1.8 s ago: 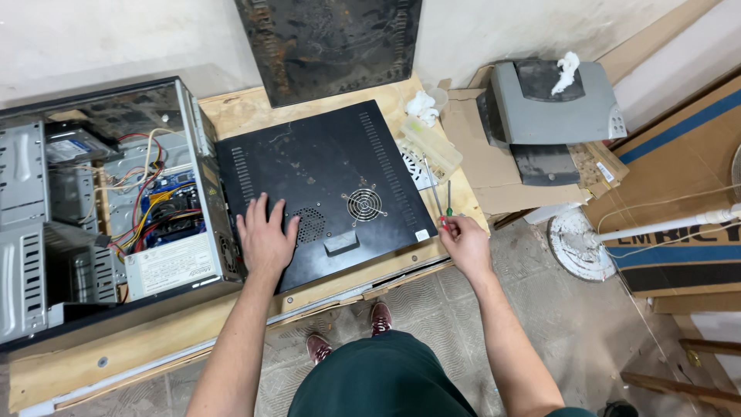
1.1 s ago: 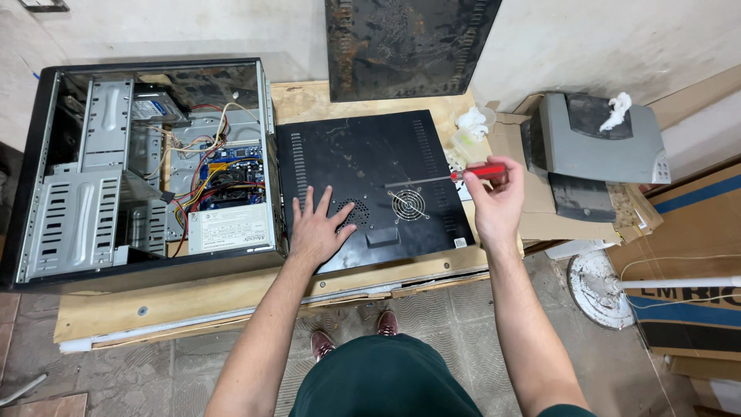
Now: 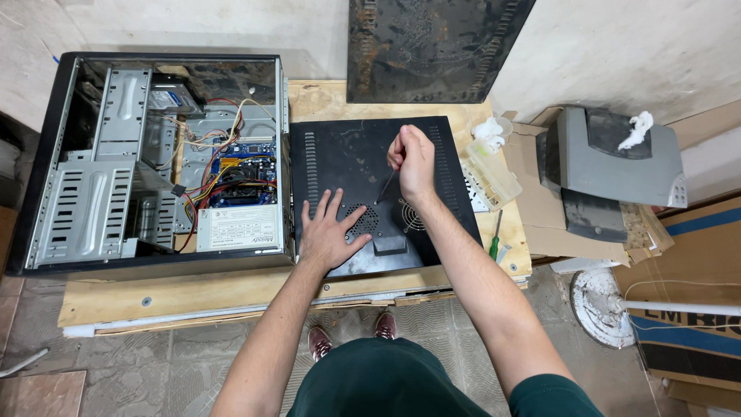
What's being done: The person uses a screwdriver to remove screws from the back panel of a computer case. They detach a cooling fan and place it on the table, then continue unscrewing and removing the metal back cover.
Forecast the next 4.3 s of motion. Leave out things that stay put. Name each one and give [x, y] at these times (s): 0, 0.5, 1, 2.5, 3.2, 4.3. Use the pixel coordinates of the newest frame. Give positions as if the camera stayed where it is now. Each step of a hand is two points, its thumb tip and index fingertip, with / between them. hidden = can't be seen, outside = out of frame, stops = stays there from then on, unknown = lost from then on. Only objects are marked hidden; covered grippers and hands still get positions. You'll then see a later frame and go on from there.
right hand: [405, 126]/[397, 149] [405, 124]/[397, 148] [391, 123]/[387, 156] [367, 165]/[392, 158] [393, 163]/[397, 165] [382, 166]/[386, 149]

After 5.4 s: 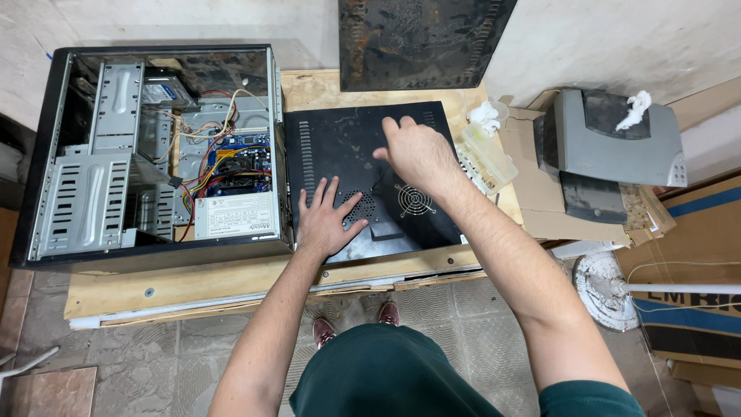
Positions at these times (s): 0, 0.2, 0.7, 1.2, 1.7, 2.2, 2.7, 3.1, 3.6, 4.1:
red-handled screwdriver: [383, 173] [383, 170] [382, 169] [390, 154] [389, 182] [380, 182] [391, 179] stops
right hand: [378, 153]/[391, 125] [386, 152]/[380, 136] [384, 154]/[372, 123] [388, 148]/[383, 125] [388, 176]/[380, 154] [378, 168]/[373, 145] [391, 162]/[386, 136] [388, 166]/[385, 143] [394, 164]/[396, 144] [391, 168]/[390, 149]

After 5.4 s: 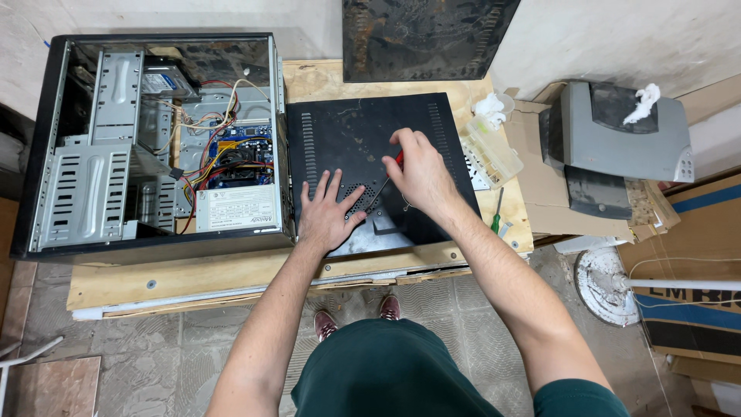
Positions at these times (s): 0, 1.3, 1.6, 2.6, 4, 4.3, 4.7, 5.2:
right hand: [389, 160]/[394, 143] [399, 161]/[403, 147] [398, 166]/[395, 149] [387, 173]/[392, 190] [391, 181]/[378, 152] [384, 167]/[388, 146] [390, 168]/[386, 147] [389, 170]/[384, 155]

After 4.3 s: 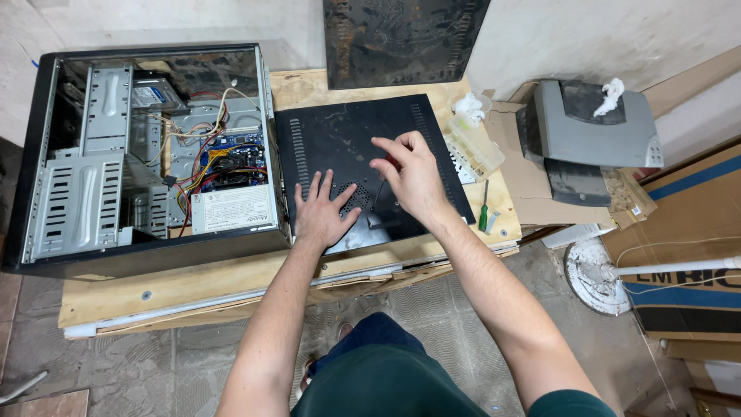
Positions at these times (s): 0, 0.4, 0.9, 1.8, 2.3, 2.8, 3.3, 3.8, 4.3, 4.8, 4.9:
red-handled screwdriver: [386, 169] [386, 166] [384, 170] [382, 174] [380, 174] [379, 171] [379, 170] [381, 184] [384, 168] stops
left hand: [359, 208]/[355, 187] [360, 208]/[355, 187] [357, 206]/[354, 189] [363, 201]/[366, 198] stops

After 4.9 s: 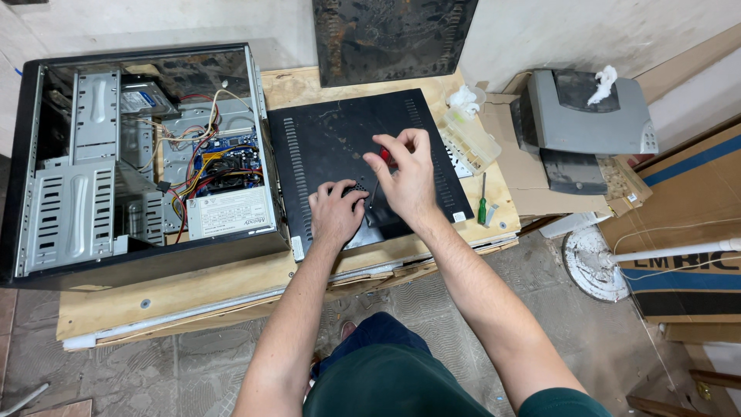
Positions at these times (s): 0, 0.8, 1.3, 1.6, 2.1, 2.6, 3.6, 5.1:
red-handled screwdriver: [383, 166] [387, 159] [383, 159] [388, 163] [395, 159] [396, 177] [397, 203] [343, 145]
left hand: [360, 200]/[364, 197] [360, 201]/[363, 196] [359, 201]/[363, 196] [360, 200]/[363, 197] [367, 201]/[365, 196] [368, 198]/[368, 197] [366, 197]/[368, 196] [354, 197]/[329, 183]
right hand: [370, 152]/[377, 135] [387, 150]/[388, 122] [381, 152]/[379, 128] [383, 154]/[388, 132] [396, 148]/[405, 127] [376, 184]/[372, 176] [376, 204]/[375, 204] [337, 132]/[346, 121]

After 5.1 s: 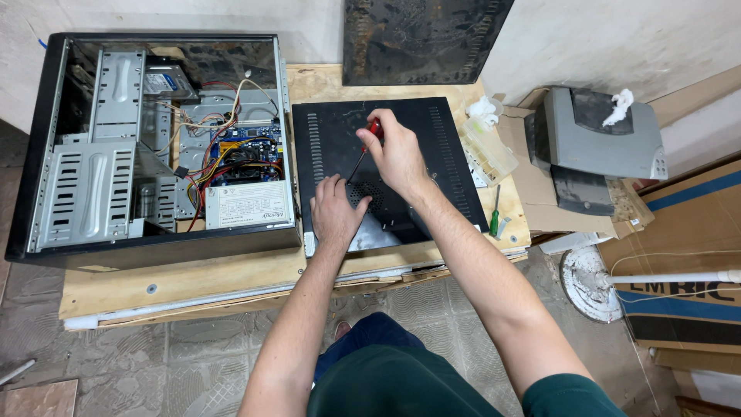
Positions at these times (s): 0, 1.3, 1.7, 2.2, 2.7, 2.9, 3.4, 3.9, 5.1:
red-handled screwdriver: [366, 145] [357, 137] [350, 153] [350, 157] [355, 162] [359, 163] [352, 167] [368, 150] [353, 144]
right hand: [361, 131]/[370, 122] [345, 125]/[347, 125] [339, 106]/[351, 125] [350, 147]/[347, 142] [350, 147]/[359, 145] [359, 149]/[358, 148] [336, 134]/[343, 110] [355, 126]/[361, 101] [355, 130]/[348, 112]

